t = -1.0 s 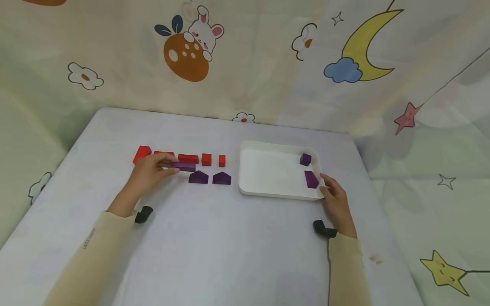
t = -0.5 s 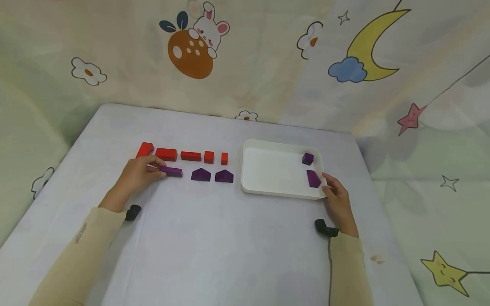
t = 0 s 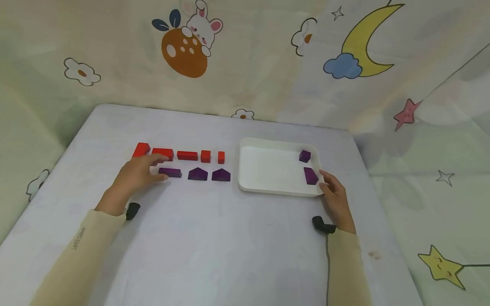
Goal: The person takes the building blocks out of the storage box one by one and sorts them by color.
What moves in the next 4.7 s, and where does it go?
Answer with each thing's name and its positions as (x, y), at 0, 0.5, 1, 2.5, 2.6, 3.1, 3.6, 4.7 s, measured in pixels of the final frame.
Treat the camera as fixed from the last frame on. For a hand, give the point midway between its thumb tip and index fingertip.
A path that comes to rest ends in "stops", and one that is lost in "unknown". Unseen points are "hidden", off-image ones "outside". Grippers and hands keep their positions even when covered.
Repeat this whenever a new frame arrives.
small purple cube-like block: (305, 156) (305, 156) (305, 156) (306, 149) (304, 149) (236, 156) (158, 165) (148, 171)
left hand: (169, 169) (237, 152) (287, 135) (307, 150) (305, 150) (235, 159) (157, 168) (169, 170)

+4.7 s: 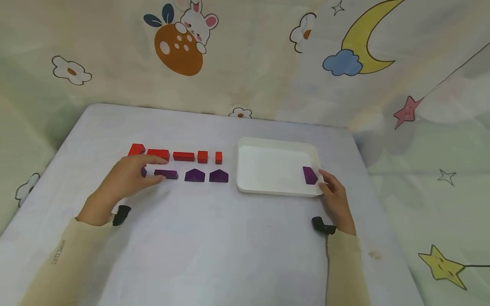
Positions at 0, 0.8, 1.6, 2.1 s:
left hand: (165, 172) (281, 180) (316, 166) (314, 179)

